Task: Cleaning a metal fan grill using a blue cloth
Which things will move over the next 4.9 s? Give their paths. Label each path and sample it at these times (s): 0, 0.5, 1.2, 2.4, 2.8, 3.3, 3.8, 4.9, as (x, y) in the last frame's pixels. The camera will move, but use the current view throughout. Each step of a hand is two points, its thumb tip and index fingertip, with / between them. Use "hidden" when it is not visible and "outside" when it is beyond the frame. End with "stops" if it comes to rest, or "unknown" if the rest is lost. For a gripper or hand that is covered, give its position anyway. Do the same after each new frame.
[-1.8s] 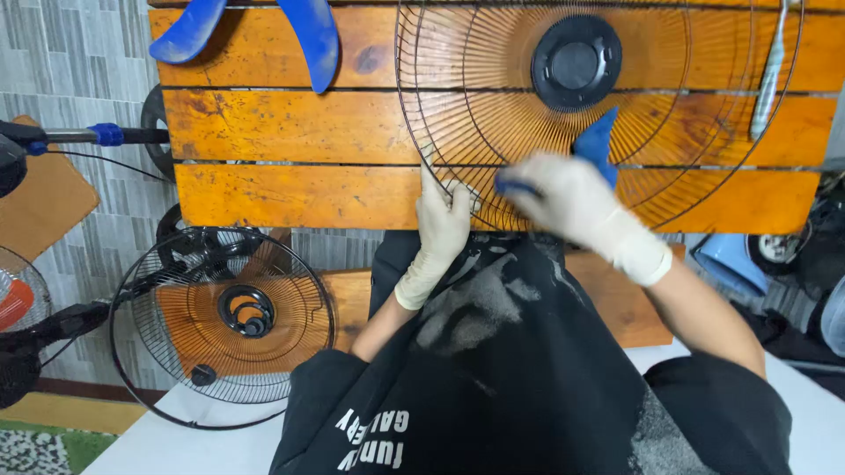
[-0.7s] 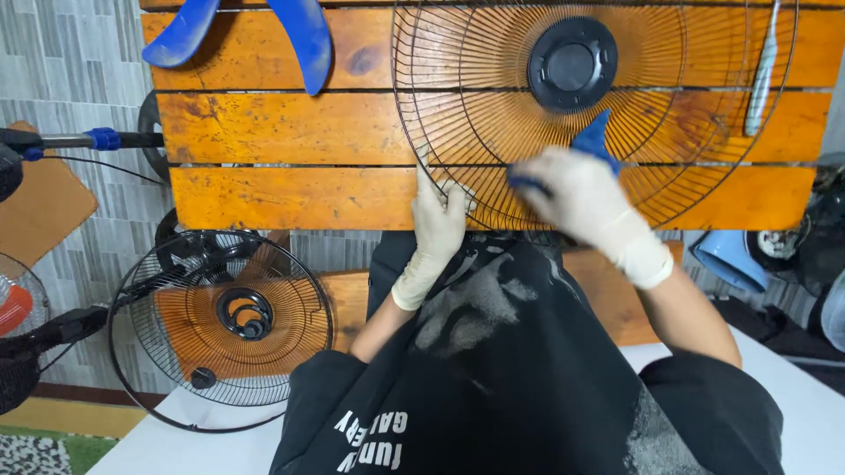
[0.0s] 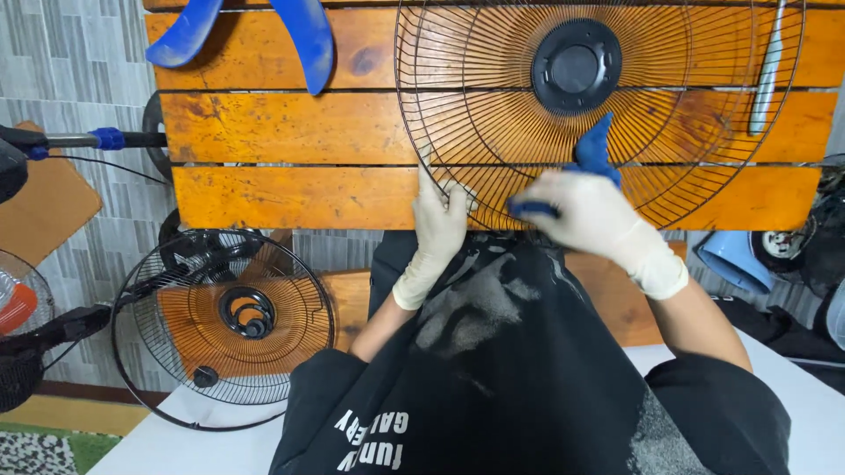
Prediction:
blue cloth: (590, 161) (593, 168) (611, 150) (628, 143) (620, 156) (601, 170) (619, 153) (621, 153)
left hand: (455, 191)/(423, 155) (460, 192)/(427, 150) (458, 192)/(425, 153) (456, 171)/(417, 140) (494, 200)/(460, 162) (486, 194)/(458, 158) (483, 189)/(447, 156) (481, 192)/(449, 158)
right hand: (523, 211)/(514, 203) (527, 227)/(517, 217) (552, 193)/(547, 179) (575, 185)/(574, 158) (541, 197)/(528, 187) (529, 217)/(515, 205) (549, 201)/(536, 188) (543, 204)/(530, 190)

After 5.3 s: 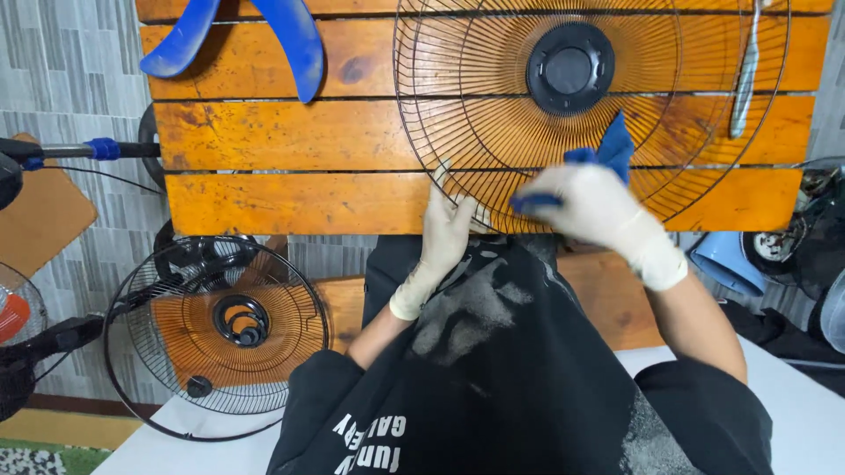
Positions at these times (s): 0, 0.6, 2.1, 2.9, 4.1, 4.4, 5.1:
blue cloth: (603, 157) (612, 151) (617, 148) (603, 162) (591, 151) stops
left hand: (472, 198)/(443, 167) (468, 197)/(440, 167) (485, 198)/(448, 164) (476, 200)/(429, 169) (476, 186)/(431, 159) stops
right hand: (529, 207)/(517, 194) (540, 192)/(531, 181) (560, 185)/(548, 166) (525, 197)/(510, 180) (533, 187)/(524, 164) (532, 185)/(517, 162) (537, 188)/(520, 159)

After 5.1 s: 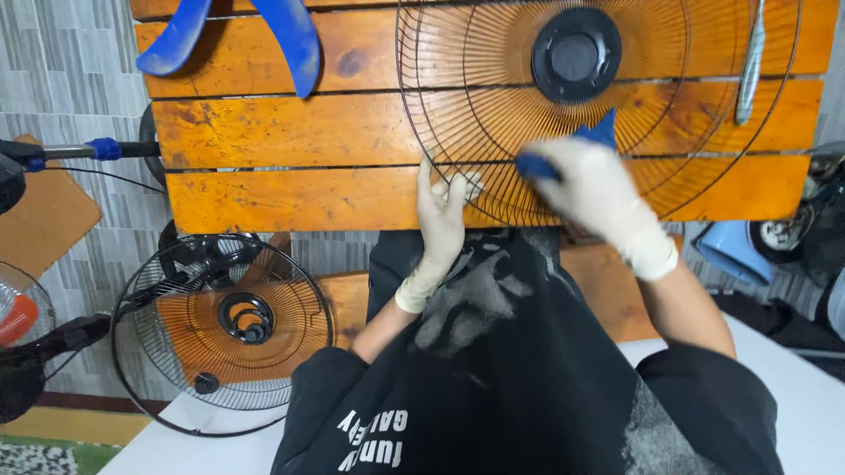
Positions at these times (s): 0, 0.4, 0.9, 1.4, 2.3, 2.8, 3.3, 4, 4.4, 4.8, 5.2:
blue cloth: (591, 137) (584, 159) (591, 138) (593, 141) (581, 136) (571, 150) (539, 152) (574, 154) (581, 125) (583, 135) (587, 130)
right hand: (537, 179)/(520, 150) (525, 215)/(501, 191) (538, 185)/(521, 157) (549, 186)/(530, 164) (520, 175)/(505, 167) (516, 205)/(497, 192) (539, 162)/(521, 136) (526, 202)/(503, 176) (531, 174)/(515, 145) (532, 181)/(512, 155) (526, 177)/(530, 146)

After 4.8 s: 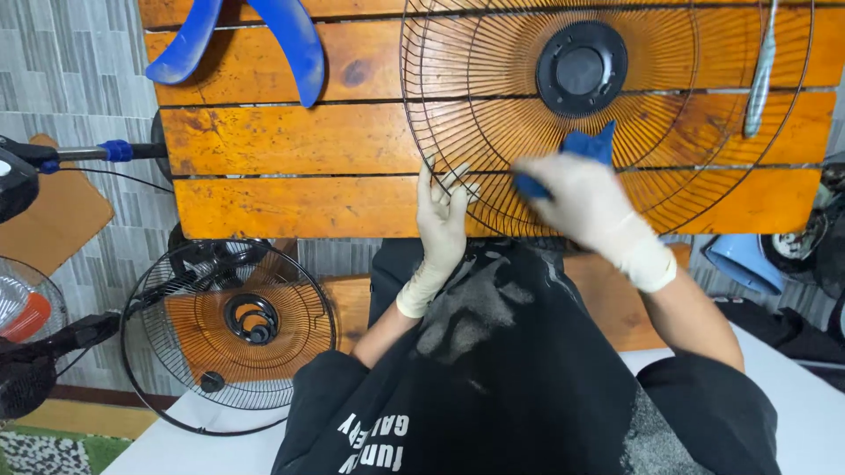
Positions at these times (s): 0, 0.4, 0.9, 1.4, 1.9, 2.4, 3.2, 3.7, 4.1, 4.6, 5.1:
blue cloth: (585, 148) (589, 143) (580, 170) (587, 154) (592, 143) (592, 159) (602, 169) (609, 148) (600, 166) (610, 153) (607, 176)
right hand: (533, 193)/(514, 166) (528, 189)/(532, 158) (531, 217)/(517, 204) (536, 207)/(518, 190) (547, 183)/(536, 170) (541, 210)/(529, 200) (548, 221)/(526, 204) (543, 180)/(535, 165) (542, 219)/(523, 207) (559, 193)/(547, 183) (556, 235)/(539, 221)

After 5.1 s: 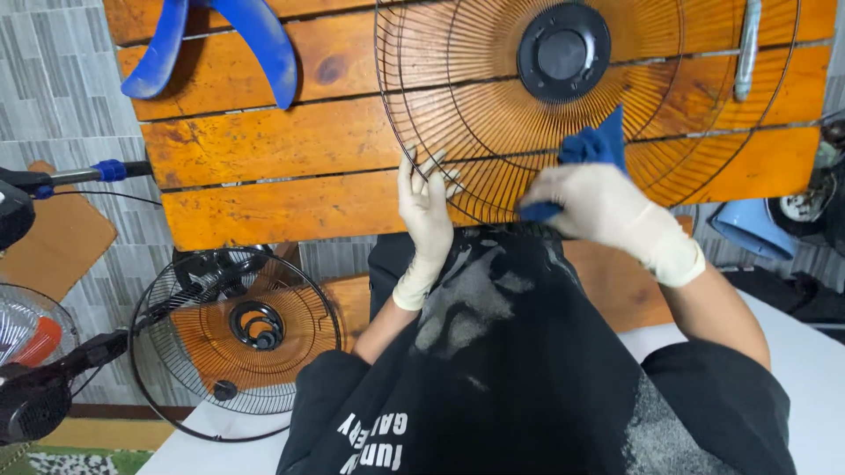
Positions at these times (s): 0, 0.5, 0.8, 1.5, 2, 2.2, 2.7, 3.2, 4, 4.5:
blue cloth: (590, 150) (599, 133) (601, 136) (578, 145) (524, 158) (572, 137) (569, 150) (574, 128) (536, 157) (573, 145)
left hand: (442, 177)/(410, 149) (439, 177)/(407, 150) (442, 175)/(410, 150) (468, 190)/(425, 157) stops
right hand: (544, 216)/(525, 204) (542, 197)/(526, 185) (551, 199)/(536, 190) (501, 196)/(485, 192) (522, 156)/(506, 149) (515, 182)/(494, 172) (503, 202)/(488, 195) (518, 169)/(503, 162) (534, 164)/(522, 150) (520, 201)/(508, 195)

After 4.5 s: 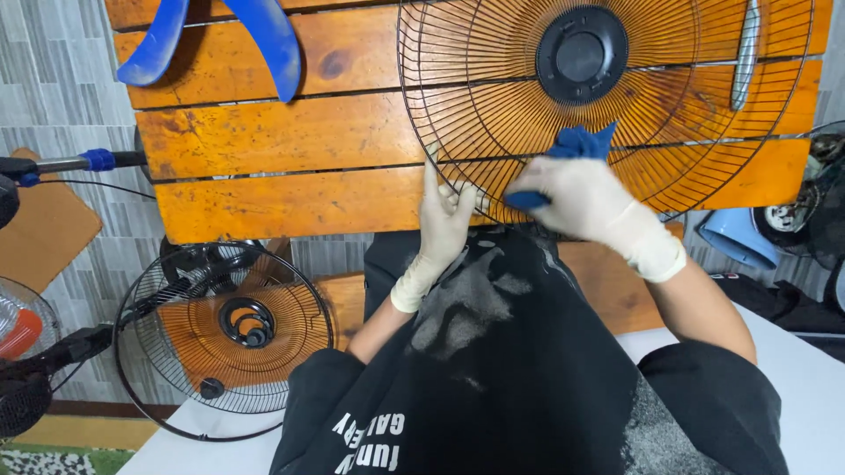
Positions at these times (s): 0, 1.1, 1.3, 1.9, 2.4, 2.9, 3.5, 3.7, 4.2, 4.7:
black wire fan grill with solid round hub: (581, 55) (588, 57) (584, 57) (592, 64) (594, 62) stops
blue cloth: (578, 148) (590, 141) (556, 166) (598, 145) (602, 146) (579, 141) (598, 131) (534, 163) (579, 147) (539, 155)
left hand: (468, 190)/(425, 155) (464, 190)/(426, 158) (464, 190)/(424, 157) (465, 191)/(426, 159) (471, 186)/(430, 148) (494, 180)/(451, 141) (486, 182)/(454, 142) (489, 182)/(454, 137) (480, 186)/(450, 146) (488, 179)/(452, 136)
right hand: (523, 202)/(511, 196) (545, 194)/(527, 184) (556, 170)/(547, 160) (554, 194)/(538, 182) (547, 188)/(538, 180) (499, 178)/(491, 158) (545, 178)/(523, 160) (537, 170)/(520, 158) (510, 188)/(495, 180) (539, 156)/(525, 144)

